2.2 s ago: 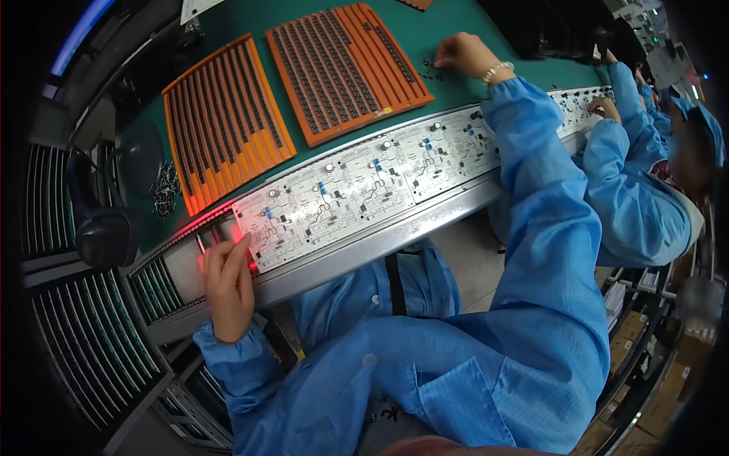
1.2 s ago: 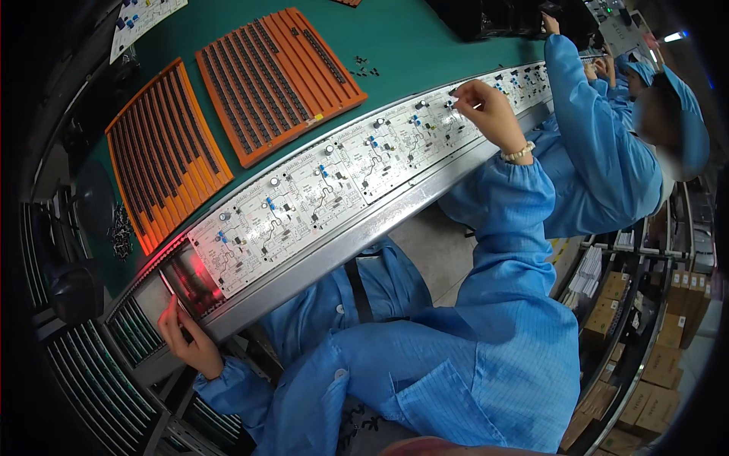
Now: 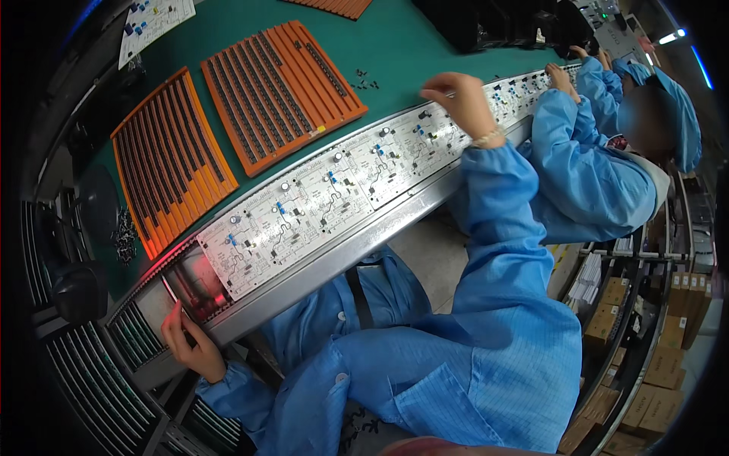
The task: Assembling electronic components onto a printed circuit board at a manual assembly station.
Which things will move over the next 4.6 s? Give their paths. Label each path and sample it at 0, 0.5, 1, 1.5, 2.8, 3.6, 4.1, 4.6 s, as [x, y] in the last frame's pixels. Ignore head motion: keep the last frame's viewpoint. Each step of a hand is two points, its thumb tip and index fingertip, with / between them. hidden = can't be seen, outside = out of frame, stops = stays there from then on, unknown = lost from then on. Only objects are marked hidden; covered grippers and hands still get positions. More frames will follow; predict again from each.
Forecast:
small black component: hidden [371, 84] [385, 77] [420, 116] [422, 125] hidden hidden hidden
small black component: hidden hidden hidden hidden hidden [360, 82] [394, 94] [383, 148]
right hand: [424, 96]/[430, 88] [378, 88]/[379, 88] [389, 81]/[387, 76] [426, 112]/[422, 112] [423, 132]/[427, 117] [367, 86]/[365, 81] [388, 93]/[390, 91] [389, 150]/[388, 145]

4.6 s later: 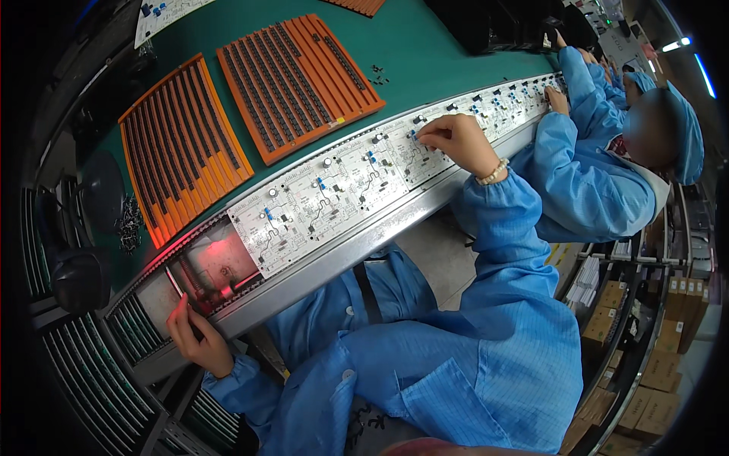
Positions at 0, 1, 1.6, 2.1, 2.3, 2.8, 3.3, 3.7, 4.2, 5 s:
white circuit board panel: hidden hidden hidden hidden hidden hidden [247, 391] [214, 431] [157, 344] [123, 306]
left hand: [187, 311]/[183, 295] [185, 316]/[180, 301] [234, 369]/[231, 366] [208, 434]/[204, 425] [206, 437]/[203, 429] [211, 431]/[210, 427] [264, 404]/[260, 400] outside [173, 363]/[164, 354] [142, 334]/[129, 321]
right hand: [424, 140]/[423, 136] [415, 141]/[420, 122] [418, 136]/[424, 136] [307, 237]/[321, 234] [304, 249]/[318, 245] [337, 246]/[343, 246] [297, 349]/[299, 341] [296, 443]/[273, 434] [182, 313]/[174, 318] [155, 279]/[154, 290]

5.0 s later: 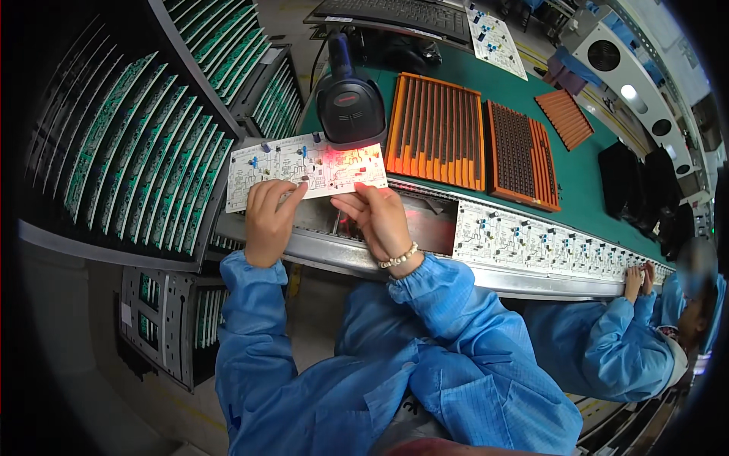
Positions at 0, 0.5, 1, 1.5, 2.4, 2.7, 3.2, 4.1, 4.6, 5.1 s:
white circuit board panel: [308, 171] [328, 161] [348, 155] [380, 154] [432, 158] [449, 164] [463, 156] [480, 168] [463, 169] [453, 172]
left hand: [292, 204]/[303, 184] [284, 192]/[285, 173] [255, 180]/[251, 164] [281, 168]/[277, 152] [324, 165]/[316, 148] [343, 172]/[332, 154] [379, 167]/[368, 148] [405, 191]/[395, 168] [385, 194]/[373, 168] [363, 195]/[358, 172]
right hand: [360, 185]/[350, 190] [378, 183]/[364, 184] [393, 177]/[379, 176] [418, 173]/[403, 171] [472, 180]/[456, 176] [489, 185]/[477, 186] [507, 186]/[498, 187] [526, 199]/[518, 198] [513, 197]/[503, 196] [502, 204]/[490, 204]

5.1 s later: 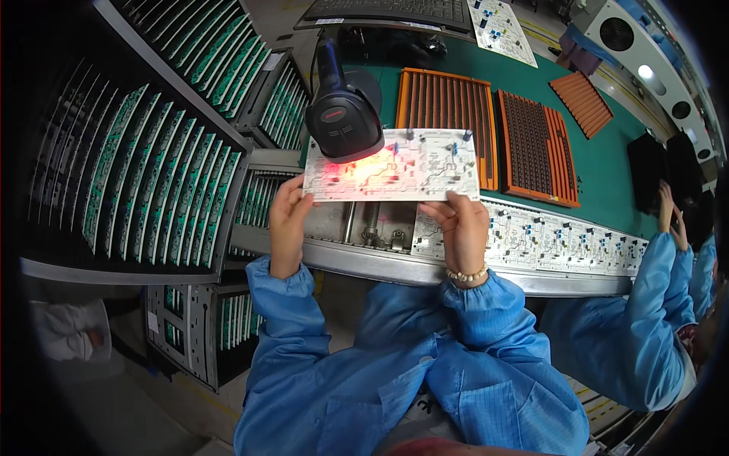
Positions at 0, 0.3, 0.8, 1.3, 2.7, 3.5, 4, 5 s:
white circuit board panel: [392, 165] [334, 212] [338, 206] [342, 206] [353, 209] [369, 210] stops
small black IC chip: hidden hidden hidden hidden hidden hidden [434, 179] [384, 225]
left hand: [310, 196]/[307, 175] [258, 213]/[261, 197] [260, 212]/[265, 195] [264, 210]/[270, 196] [293, 220]/[284, 198] [428, 177]/[441, 156] [435, 180]/[436, 174] [381, 229]/[380, 221]
right hand: [453, 194]/[441, 194] [387, 238]/[371, 237] [386, 234]/[372, 230] [389, 234]/[376, 230] [463, 284]/[442, 279] [565, 180]/[562, 176] [564, 186]/[563, 184] [576, 192]/[575, 184]

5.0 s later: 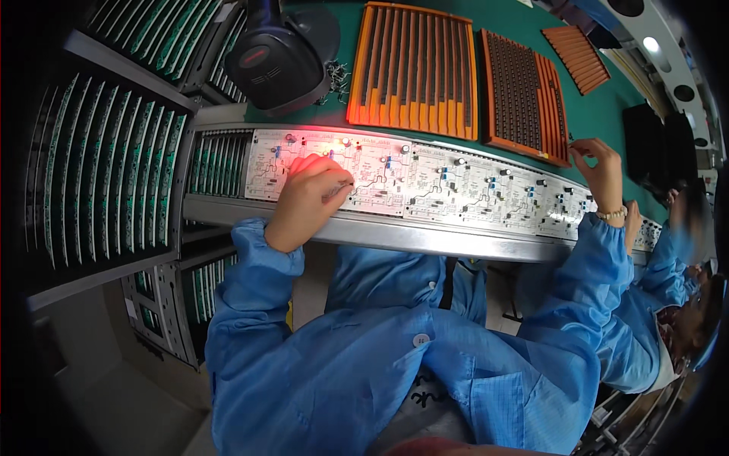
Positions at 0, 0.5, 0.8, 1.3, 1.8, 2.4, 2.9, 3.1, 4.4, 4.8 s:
small black component: [571, 147] [506, 186] [462, 205] [399, 174] [399, 177] hidden hidden hidden hidden hidden
small black IC chip: [351, 184] [356, 190] [355, 192] [356, 191] [358, 191] [364, 192] hidden hidden hidden hidden
small black IC chip: hidden hidden hidden hidden hidden hidden hidden hidden [390, 117] [347, 178]
left hand: [347, 189]/[345, 180] [351, 198]/[351, 190] [348, 202]/[352, 192] [346, 226]/[356, 194] [349, 226]/[359, 194] [354, 228]/[358, 203] [373, 159]/[385, 129] [386, 127]/[401, 101] [388, 123]/[391, 115] [339, 188]/[340, 178]
right hand: [575, 153]/[574, 145] [517, 192]/[517, 180] [475, 212]/[472, 198] [399, 185]/[402, 172] [401, 185]/[407, 174] [403, 184]/[407, 180] [410, 206]/[410, 180] [460, 197]/[461, 173] [476, 214]/[473, 203] [445, 212]/[443, 199]

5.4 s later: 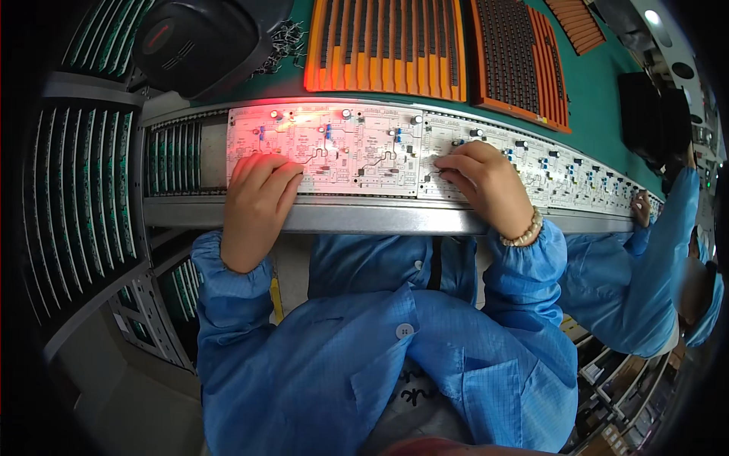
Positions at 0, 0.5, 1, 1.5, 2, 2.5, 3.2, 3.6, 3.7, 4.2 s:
small black IC chip: [302, 171] [298, 167] [299, 168] [302, 166] [305, 166] [308, 166] [314, 165] [316, 166] [317, 165] hidden
left hand: [296, 180]/[296, 168] [293, 176]/[291, 166] [292, 180]/[294, 167] [296, 199]/[303, 170] [297, 201]/[305, 169] [301, 198]/[308, 169] [310, 198]/[314, 169] [311, 199]/[314, 171] [312, 199]/[314, 175] [316, 192]/[317, 171]
right hand: [453, 176]/[447, 163] [430, 194]/[425, 179] [407, 197]/[400, 180] [351, 155]/[353, 141] [357, 156]/[360, 144] [364, 158]/[364, 142] [366, 155]/[368, 141] [365, 154]/[367, 144] [362, 156]/[363, 147] [371, 182]/[371, 167]

